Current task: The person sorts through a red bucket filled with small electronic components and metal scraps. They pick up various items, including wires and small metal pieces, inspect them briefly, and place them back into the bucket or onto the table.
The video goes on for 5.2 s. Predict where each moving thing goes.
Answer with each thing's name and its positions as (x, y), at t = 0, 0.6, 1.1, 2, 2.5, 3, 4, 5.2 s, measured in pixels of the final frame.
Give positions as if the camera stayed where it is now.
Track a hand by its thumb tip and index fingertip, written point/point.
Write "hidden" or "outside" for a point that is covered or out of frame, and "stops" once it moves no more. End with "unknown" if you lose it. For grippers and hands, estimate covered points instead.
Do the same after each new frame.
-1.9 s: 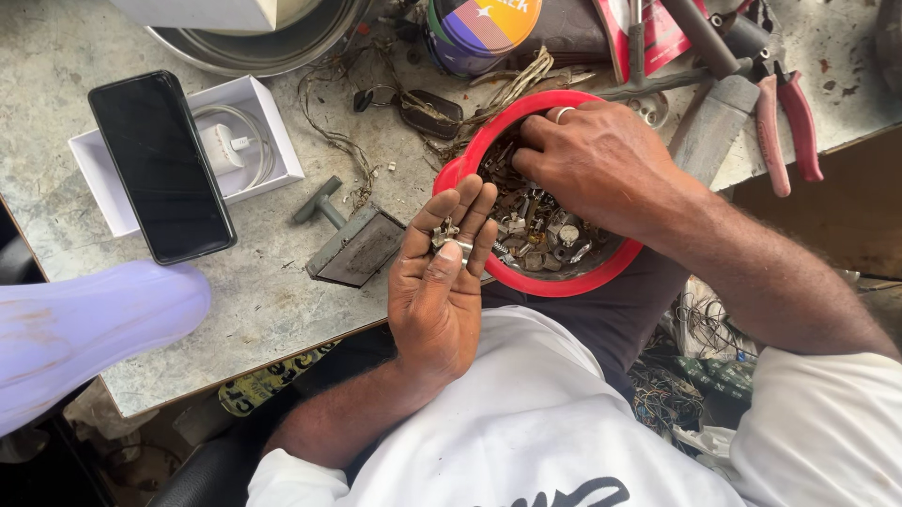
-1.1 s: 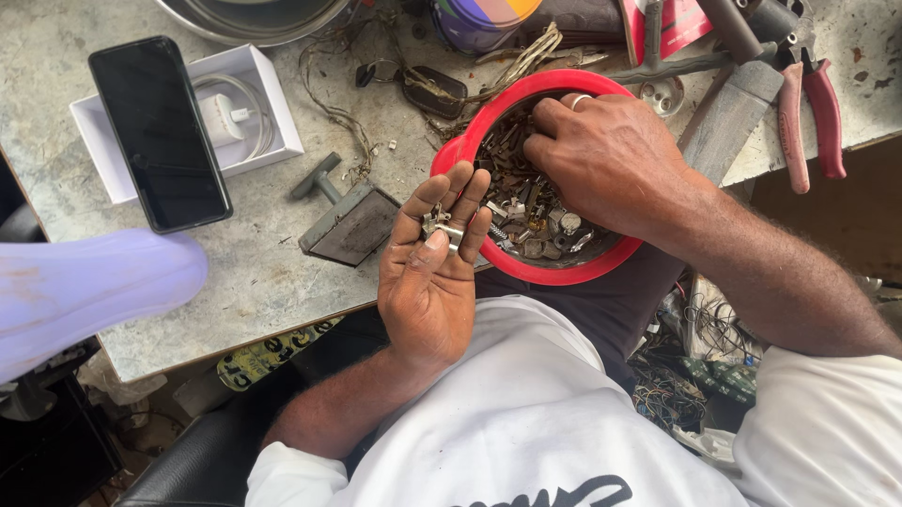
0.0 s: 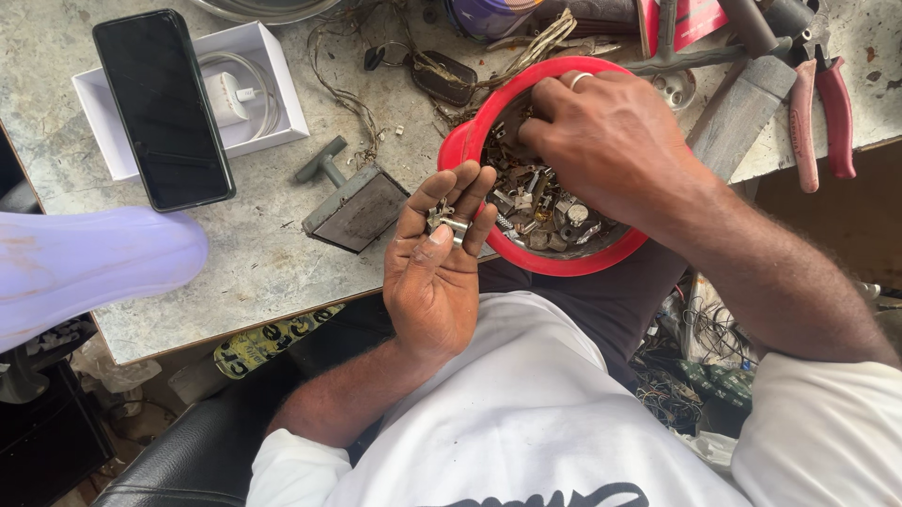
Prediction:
handful of small metal scraps: (448, 223) (448, 224) (444, 248) (442, 298) (441, 319) (429, 319) (441, 332) (492, 307)
left hand: (444, 230)/(447, 177) (418, 221)/(447, 170) (409, 233)/(439, 219) (409, 311)/(432, 323) (417, 294)/(453, 306) (410, 293)/(433, 282) (447, 283)/(442, 325) (463, 269)/(509, 280)
right hand: (559, 145)/(539, 131) (517, 185)/(497, 146) (528, 149)/(514, 136) (562, 161)/(528, 133) (477, 376)/(443, 351) (420, 295)/(396, 270) (553, 211)/(554, 181) (577, 296)/(572, 242)

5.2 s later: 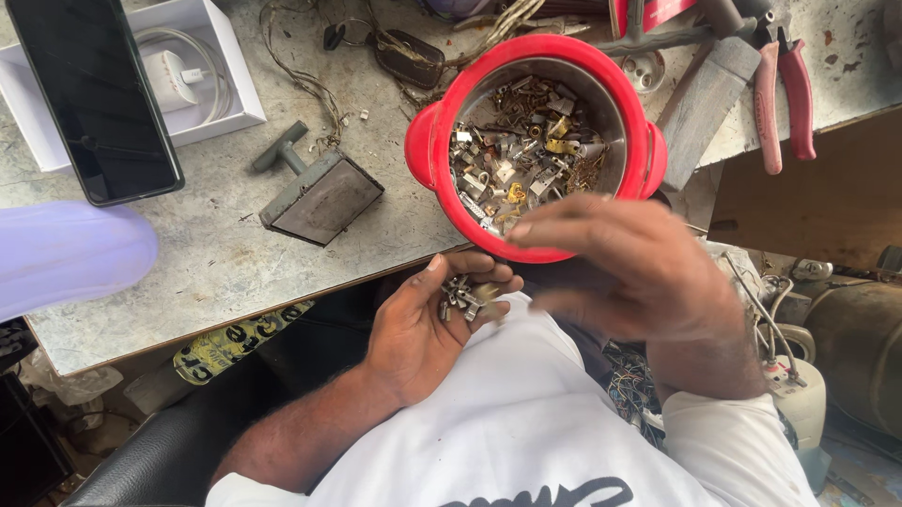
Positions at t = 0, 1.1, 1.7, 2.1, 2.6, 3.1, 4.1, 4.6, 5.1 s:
handful of small metal scraps: (462, 297) (472, 313) (459, 313) (458, 319) (459, 310) (473, 322) (456, 313) (468, 303) (466, 328)
small metal component: hidden hidden (525, 167) outside hidden hidden hidden hidden hidden
left hand: (431, 258)/(480, 268) (460, 265)/(487, 290) (450, 262)/(465, 295) (465, 270)/(471, 298) (462, 262)/(471, 283) (483, 274)/(484, 308) (464, 270)/(467, 301) (473, 267)/(476, 293) (486, 289)/(496, 309)
right hand: (547, 283)/(541, 226) (515, 308)/(499, 292) (532, 189)/(532, 173) outside unknown

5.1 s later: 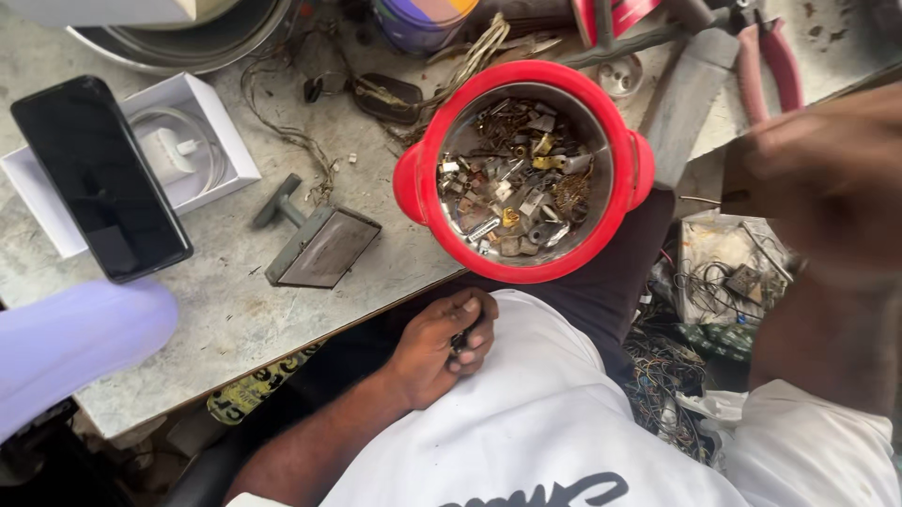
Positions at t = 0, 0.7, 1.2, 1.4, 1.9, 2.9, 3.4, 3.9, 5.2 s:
left hand: (473, 303)/(486, 320) (461, 303)/(475, 330) (459, 300)/(473, 326) (453, 294)/(472, 317) (465, 290)/(474, 330) (455, 293)/(489, 312) (461, 292)/(474, 329) (458, 288)/(471, 324) (454, 289)/(464, 332)

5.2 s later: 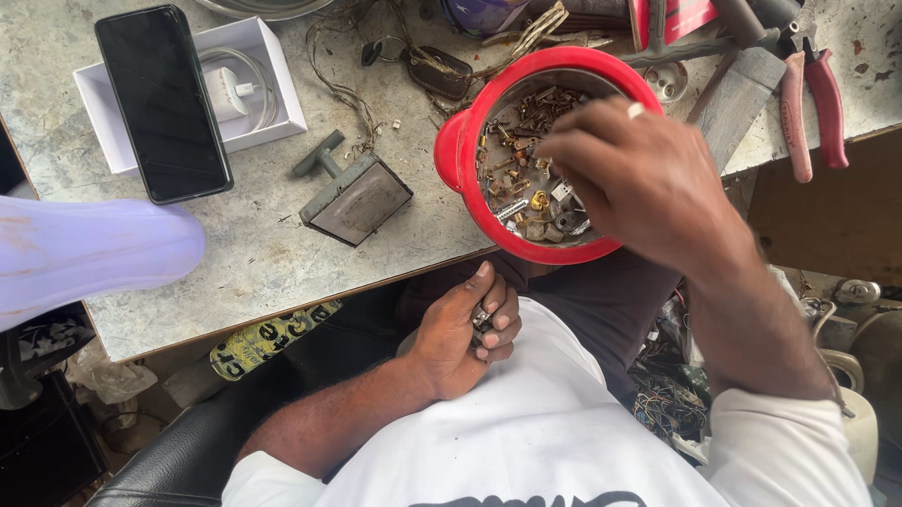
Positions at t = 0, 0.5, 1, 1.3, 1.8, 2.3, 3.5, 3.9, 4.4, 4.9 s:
left hand: (482, 263)/(486, 305) (474, 262)/(481, 300) (489, 268)/(503, 302) (488, 268)/(490, 309) (485, 268)/(503, 299) (493, 270)/(492, 310) (488, 272)/(488, 308) (491, 271)/(504, 301) (492, 273)/(491, 307) (491, 273)/(490, 305)
right hand: (561, 174)/(543, 156) (539, 153)/(537, 130) (545, 258)/(544, 224) (529, 170)/(512, 155) (533, 243)/(538, 224) (542, 189)/(518, 168) (527, 196)/(511, 168) (532, 311)/(513, 297) (526, 199)/(501, 175) (566, 180)/(553, 158)

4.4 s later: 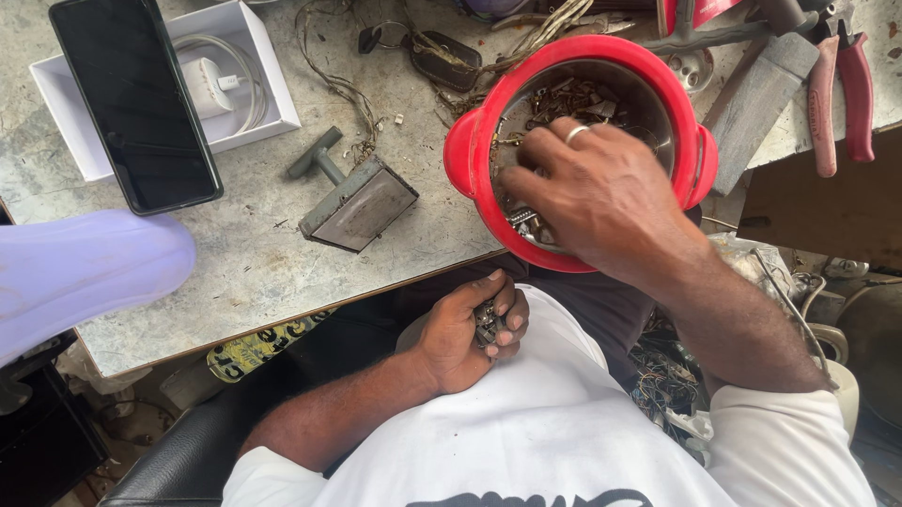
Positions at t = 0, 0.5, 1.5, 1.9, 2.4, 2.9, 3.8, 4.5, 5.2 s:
left hand: (497, 272)/(496, 308) (495, 271)/(495, 306) (498, 276)/(519, 305) (498, 273)/(499, 310) (490, 271)/(491, 308) (496, 271)/(511, 304) (492, 276)/(490, 316) (491, 274)/(490, 312) (481, 270)/(508, 296)
right hand: (537, 198)/(512, 172) (583, 180)/(570, 157) (567, 293)/(572, 278) (585, 217)/(575, 204) (550, 195)/(548, 174) (555, 321)/(534, 304) (586, 188)/(552, 156) (598, 180)/(556, 143) (556, 214)/(538, 188)

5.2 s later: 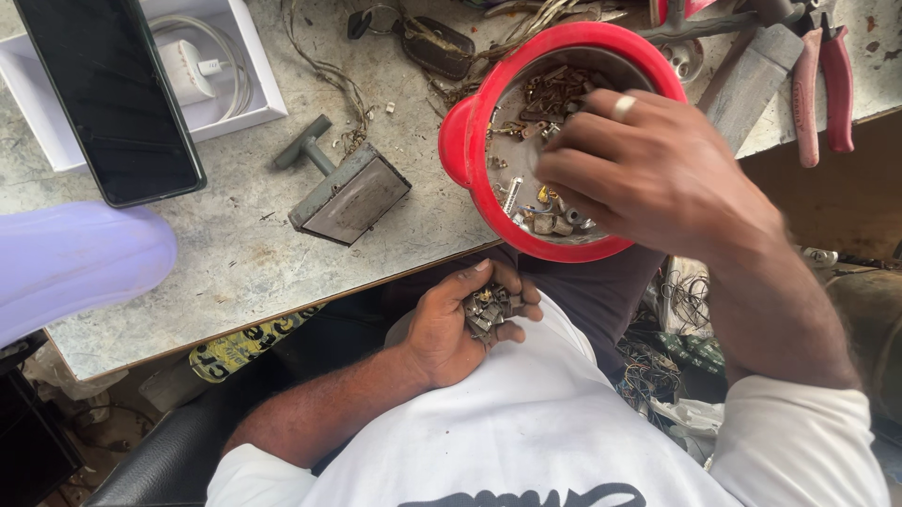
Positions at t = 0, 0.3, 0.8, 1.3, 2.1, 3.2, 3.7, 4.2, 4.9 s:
handful of small metal scraps: (488, 308) (487, 302) (484, 304) (481, 302) (485, 293) (506, 315) (501, 312) (500, 312) (508, 312)
left hand: (481, 260)/(510, 286) (477, 255)/(519, 268) (472, 258)/(510, 271) (469, 257)/(508, 270) (470, 248)/(515, 262) (511, 272)/(530, 299) (506, 268)/(527, 294) (503, 268)/(525, 293) (506, 266)/(535, 290)
right hand: (562, 201)/(545, 174) (567, 321)/(544, 297) (606, 186)/(599, 174) (585, 174)/(556, 158) (553, 220)/(539, 203) (585, 214)/(585, 191) (589, 200)/(585, 178) (590, 223)/(588, 191) (561, 341)/(564, 319)

